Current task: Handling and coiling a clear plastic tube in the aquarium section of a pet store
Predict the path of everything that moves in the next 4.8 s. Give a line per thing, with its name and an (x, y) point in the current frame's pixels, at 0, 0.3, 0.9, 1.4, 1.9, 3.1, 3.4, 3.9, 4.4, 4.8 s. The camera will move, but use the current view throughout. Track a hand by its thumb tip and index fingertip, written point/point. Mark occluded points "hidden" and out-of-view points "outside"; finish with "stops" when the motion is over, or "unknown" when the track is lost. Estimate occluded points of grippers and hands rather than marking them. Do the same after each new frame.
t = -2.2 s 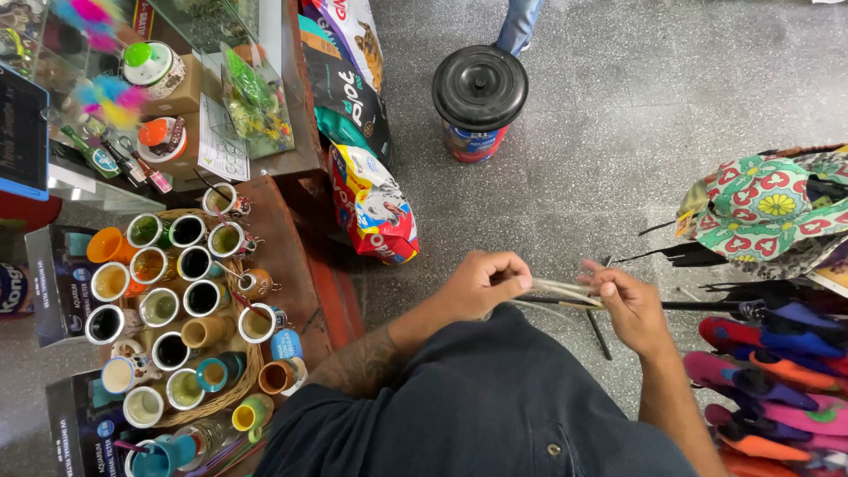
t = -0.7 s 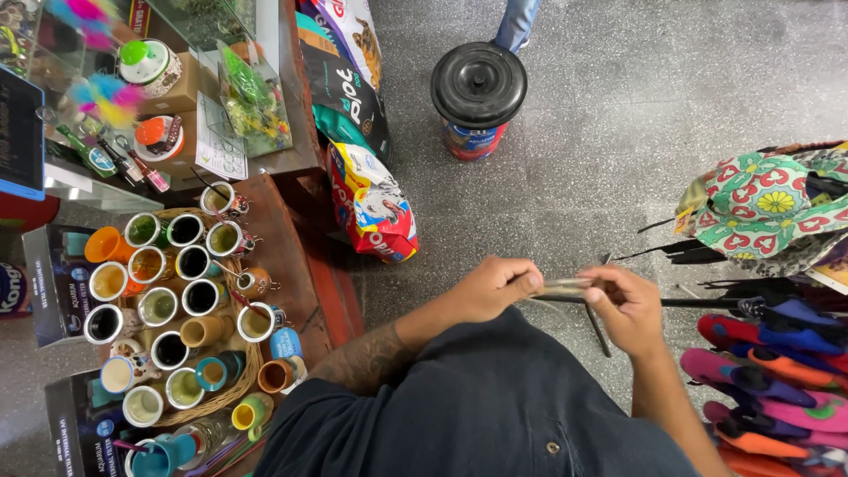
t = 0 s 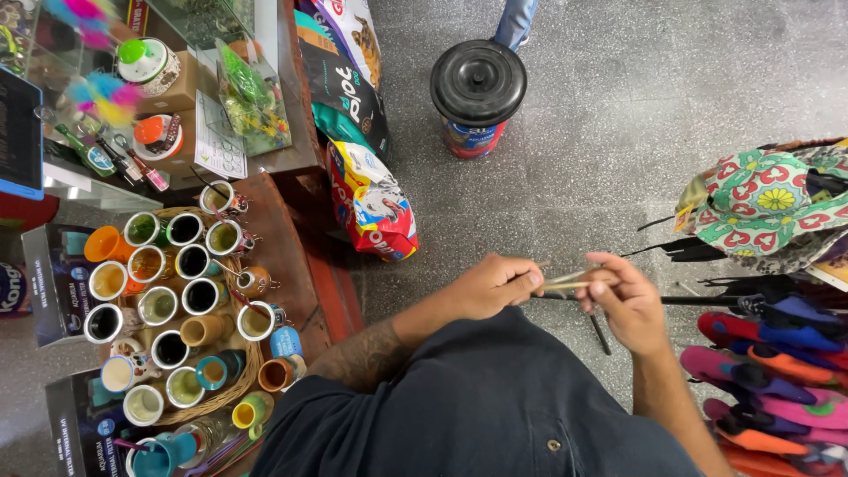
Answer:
clear plastic tube: (564, 282) (565, 280) (573, 273) (568, 273) (563, 279) (583, 293) (627, 267) (579, 233) (541, 259) (519, 277)
left hand: (538, 274)/(538, 296) (544, 277)/(541, 296) (545, 276)/(557, 280) (548, 277)/(535, 298) (540, 275)/(528, 295) (562, 291)/(548, 291) (566, 280)/(556, 283) (543, 225)/(548, 218) (516, 201)/(553, 211) (522, 236)/(527, 245)
right hand: (596, 288)/(593, 256) (582, 281)/(586, 249) (599, 264)/(602, 250) (591, 268)/(593, 252) (588, 278)/(593, 265) (616, 327)/(615, 360) (736, 303)/(701, 309) (606, 218)/(624, 195) (537, 270)/(551, 297) (529, 286)/(532, 323)

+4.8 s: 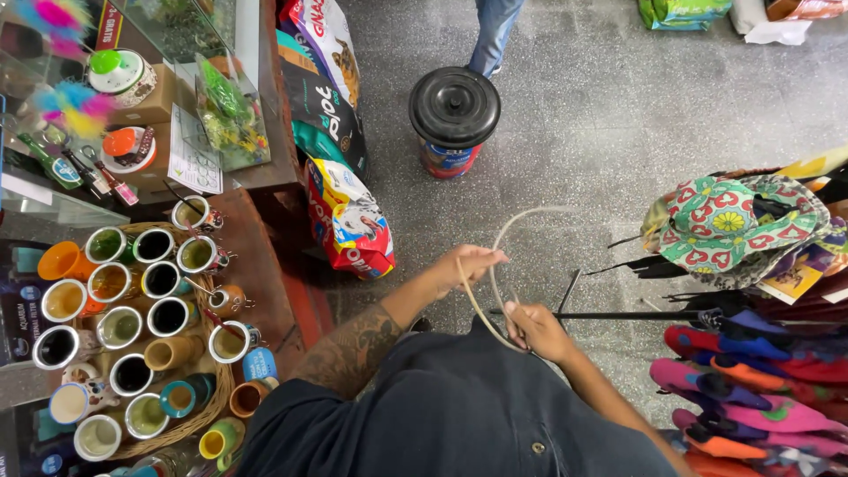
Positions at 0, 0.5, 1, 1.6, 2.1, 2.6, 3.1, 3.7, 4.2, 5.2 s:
clear plastic tube: (498, 294) (509, 300) (521, 294) (513, 289) (498, 289) (492, 285) (483, 267) (566, 267) (597, 224) (600, 228)
left hand: (501, 254)/(506, 263) (518, 337)/(521, 280) (541, 326)/(532, 317) (535, 322)/(533, 301) (490, 245)/(483, 240) (487, 241)/(488, 233) (456, 187)/(455, 181) (469, 200)/(455, 186) (517, 272)/(519, 254) (515, 297)/(532, 297)
right hand: (508, 304)/(511, 339) (509, 298)/(508, 328) (511, 301)/(502, 307) (517, 306)/(502, 324) (516, 317)/(501, 333) (514, 313)/(501, 337) (520, 317)/(525, 346) (608, 310)/(598, 341) (625, 253)/(600, 274) (555, 242)/(533, 247)

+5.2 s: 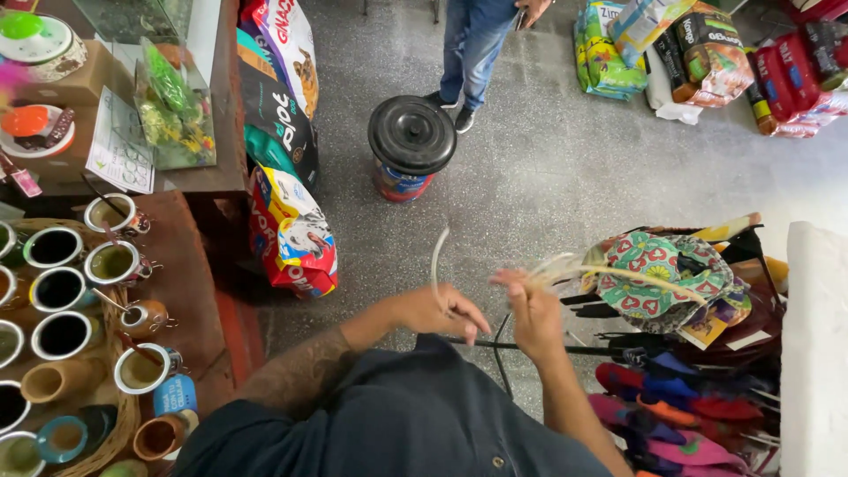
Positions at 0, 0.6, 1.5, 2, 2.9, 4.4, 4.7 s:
clear plastic tube: (554, 272) (483, 306) (500, 324) (512, 323) (512, 342) (503, 321) (499, 321)
left hand: (472, 332)/(488, 333) (487, 298)/(472, 278) (494, 328)/(505, 324) (514, 331)/(492, 321) (513, 334)/(486, 357) (508, 320)/(484, 335) (507, 321)/(478, 333)
right hand: (513, 281)/(490, 283) (490, 317)/(486, 345) (540, 331)/(530, 368) (512, 340)/(495, 325) (474, 350)/(504, 345) (501, 328)/(513, 341) (500, 329)/(507, 328)

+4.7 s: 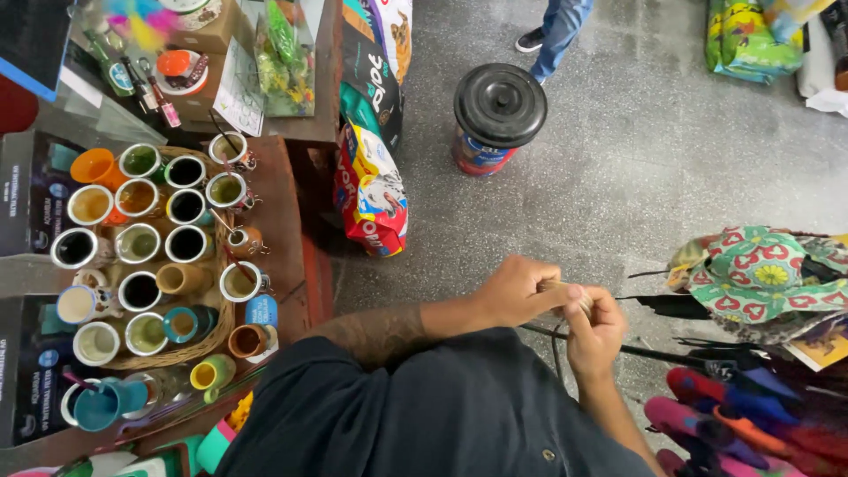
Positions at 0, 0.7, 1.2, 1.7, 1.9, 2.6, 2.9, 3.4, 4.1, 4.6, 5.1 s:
clear plastic tube: (567, 293) (558, 305) (567, 318) (567, 311) (568, 312) (566, 302) (568, 295) (568, 305) (547, 286) (519, 267) (523, 269)
left hand: (577, 290)/(542, 299) (583, 321)/(546, 303) (572, 303)/(548, 301) (571, 321)/(554, 297) (567, 319)/(551, 298) (565, 298)/(544, 285) (566, 294)/(547, 284) (568, 307)/(549, 302) (553, 294)/(525, 287) (525, 270)/(499, 266) (532, 276)/(504, 270)
right hand: (566, 303)/(573, 305) (557, 310)/(569, 330) (537, 329)/(571, 346) (539, 333)/(551, 335) (536, 332)/(546, 333) (552, 300)/(569, 282) (566, 290)/(567, 280) (551, 298)/(567, 319) (541, 285)/(551, 305) (517, 268)/(526, 284) (520, 268)/(531, 284)

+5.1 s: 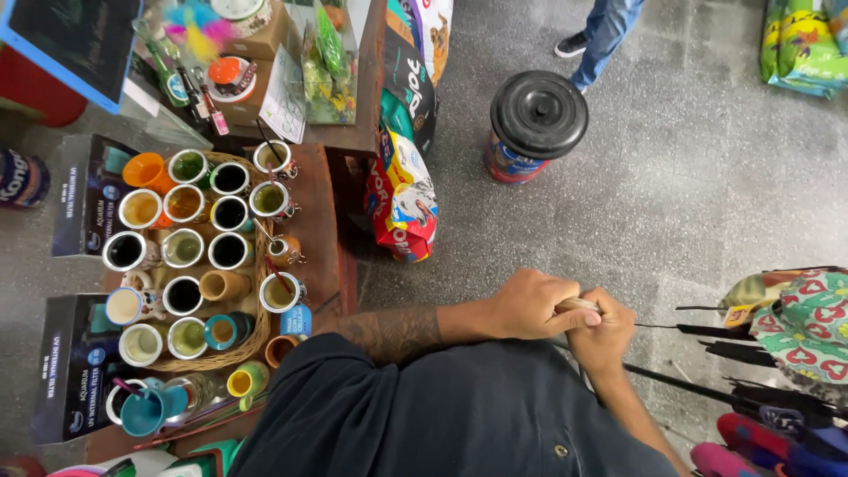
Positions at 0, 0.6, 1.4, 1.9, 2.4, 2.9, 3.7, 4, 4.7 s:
clear plastic tube: (579, 306) (601, 343) (605, 350) (606, 350) (607, 351) (606, 349) stops
left hand: (593, 320)/(560, 308) (628, 365)/(585, 354) (635, 371)/(590, 365) (635, 368)/(589, 361) (637, 370)/(591, 365) (634, 369)/(590, 362) (635, 367)/(590, 362) (634, 368)/(588, 362) (631, 364)/(588, 355)
right hand: (572, 302)/(584, 321) (593, 332)/(605, 352) (593, 341)/(606, 357) (596, 338)/(609, 357) (597, 340)/(609, 359) (594, 338)/(609, 358) (595, 335)/(608, 356) (592, 337)/(607, 357) (589, 340)/(606, 353)

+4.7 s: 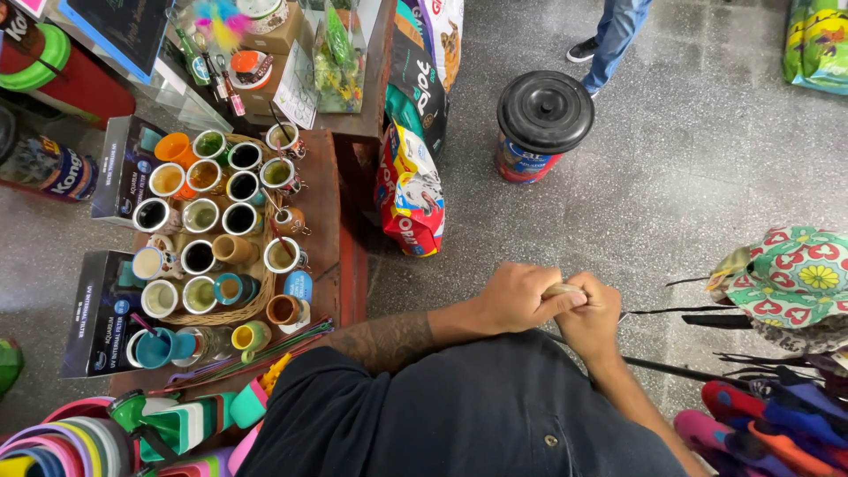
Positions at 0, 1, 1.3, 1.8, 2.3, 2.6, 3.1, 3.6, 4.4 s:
clear plastic tube: (562, 290) (557, 283) (570, 290) (567, 271) (573, 279) (569, 292) (569, 288) (576, 282) (446, 241)
left hand: (580, 298)/(544, 295) (564, 268)/(535, 279) (570, 271)/(539, 283) (574, 260)/(538, 272) (585, 283)/(557, 280) (584, 303)/(552, 297) (580, 297)/(553, 291) (573, 280)/(560, 290) (455, 224)/(442, 241)
right hand: (556, 292)/(570, 303) (580, 272)/(565, 261) (587, 281)/(571, 270) (581, 279)/(577, 260) (557, 281)/(573, 261) (557, 294)/(573, 301) (559, 287)/(569, 286) (557, 280)/(572, 260) (556, 353)/(563, 347)

